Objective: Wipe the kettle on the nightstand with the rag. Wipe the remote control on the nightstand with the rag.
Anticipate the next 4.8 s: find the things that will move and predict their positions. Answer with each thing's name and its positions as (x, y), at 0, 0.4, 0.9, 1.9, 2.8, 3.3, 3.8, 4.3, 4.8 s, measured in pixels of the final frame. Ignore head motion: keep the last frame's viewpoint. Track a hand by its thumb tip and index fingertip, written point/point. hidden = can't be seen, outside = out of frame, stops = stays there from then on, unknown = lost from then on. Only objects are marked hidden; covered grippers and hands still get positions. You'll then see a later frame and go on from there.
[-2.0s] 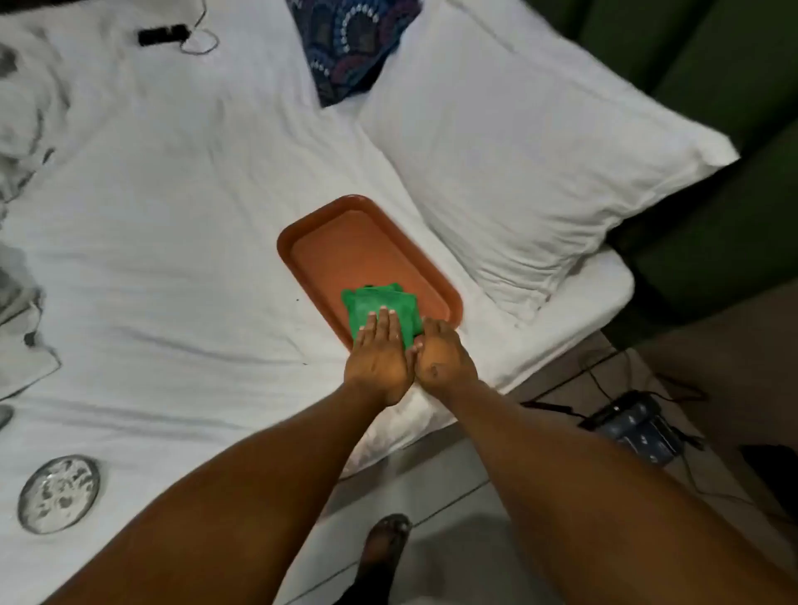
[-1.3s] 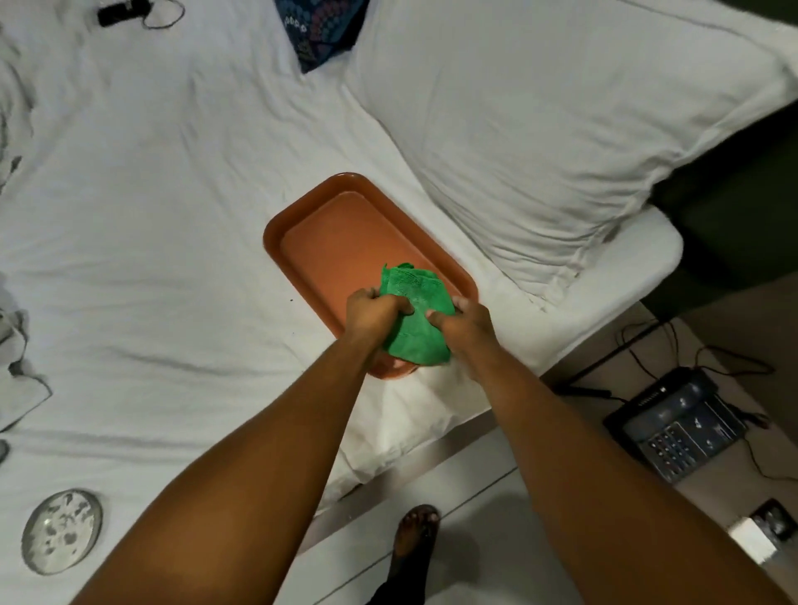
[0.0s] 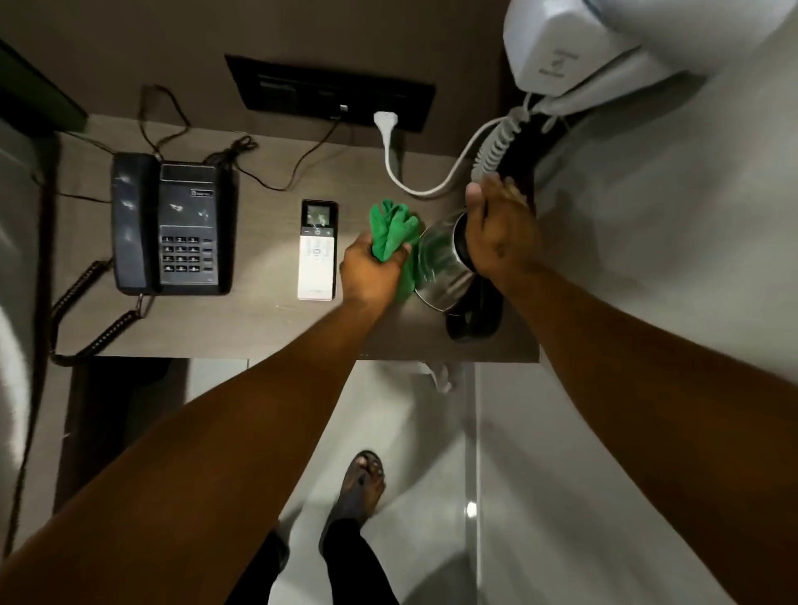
green rag: (394, 243) (426, 225) (435, 241) (445, 255) (379, 237) (338, 286) (318, 179) (313, 226) (319, 191)
left hand: (410, 245)/(397, 238) (414, 229)/(427, 234) (424, 257)/(425, 251) (436, 271)/(432, 244) (378, 253)/(382, 230) (315, 288)/(337, 270) (336, 295)/(300, 268) (328, 290)/(294, 269) (330, 294)/(293, 278)
right hand: (479, 187)/(492, 177) (477, 190)/(486, 176) (481, 191)/(489, 178) (486, 188)/(491, 173) (473, 190)/(488, 163) (333, 275)/(336, 272) (342, 220)/(332, 185) (332, 257)/(304, 212) (336, 228)/(309, 193)

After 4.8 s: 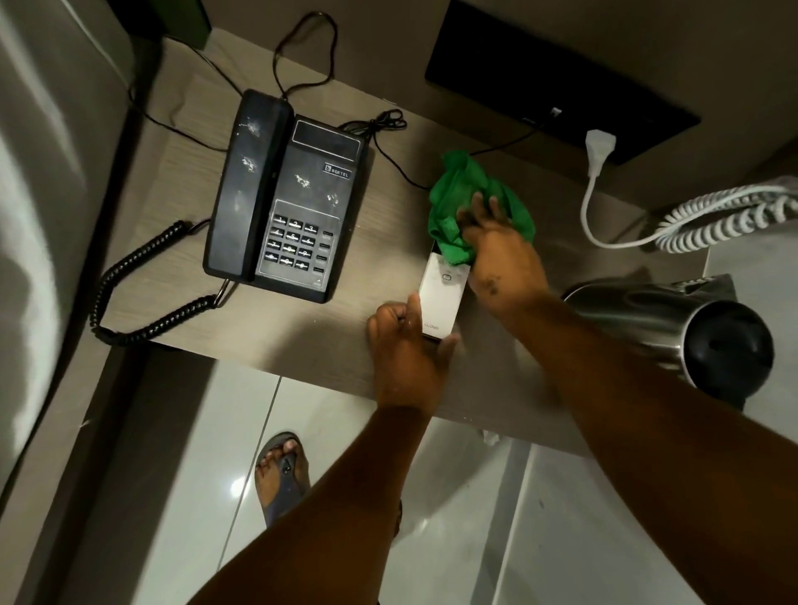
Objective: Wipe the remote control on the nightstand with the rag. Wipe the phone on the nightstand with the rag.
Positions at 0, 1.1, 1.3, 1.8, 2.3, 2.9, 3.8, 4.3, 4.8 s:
green rag: (474, 206) (461, 276) (474, 205) (471, 214) (519, 258) (312, 148) (323, 135) (318, 140) (329, 111)
left hand: (450, 336)/(407, 301) (430, 336)/(426, 316) (450, 339)/(410, 297) (454, 334)/(412, 293) (437, 338)/(371, 278) (333, 287)/(200, 248) (329, 280)/(209, 250) stops
right hand: (479, 256)/(459, 204) (469, 308)/(447, 263) (473, 251)/(460, 222) (468, 249)/(459, 220) (518, 281)/(510, 229) (293, 209)/(295, 170) (322, 179)/(309, 162) (315, 176)/(308, 157) (327, 151)/(323, 132)

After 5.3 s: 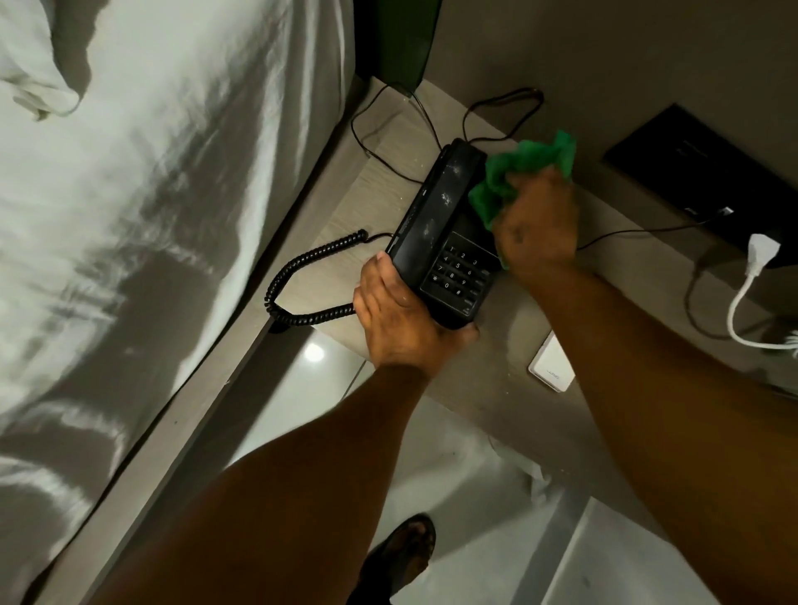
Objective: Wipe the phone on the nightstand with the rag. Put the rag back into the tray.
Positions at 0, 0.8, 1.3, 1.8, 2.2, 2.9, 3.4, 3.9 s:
green rag: (521, 177) (460, 156) (459, 162) (446, 194) (444, 183) (522, 267) (315, 257) outside
left hand: (473, 318)/(379, 257) (471, 316)/(381, 259) (477, 309)/(381, 262) (471, 301)/(380, 261) (473, 311)/(380, 259) (484, 321)/(380, 255) (249, 286)/(244, 252) outside
right hand: (514, 202)/(513, 180) (455, 189)/(451, 151) (455, 210)/(441, 170) (444, 229)/(427, 205) (446, 237)/(430, 214) (537, 283)/(527, 252) (312, 212)/(278, 214) outside

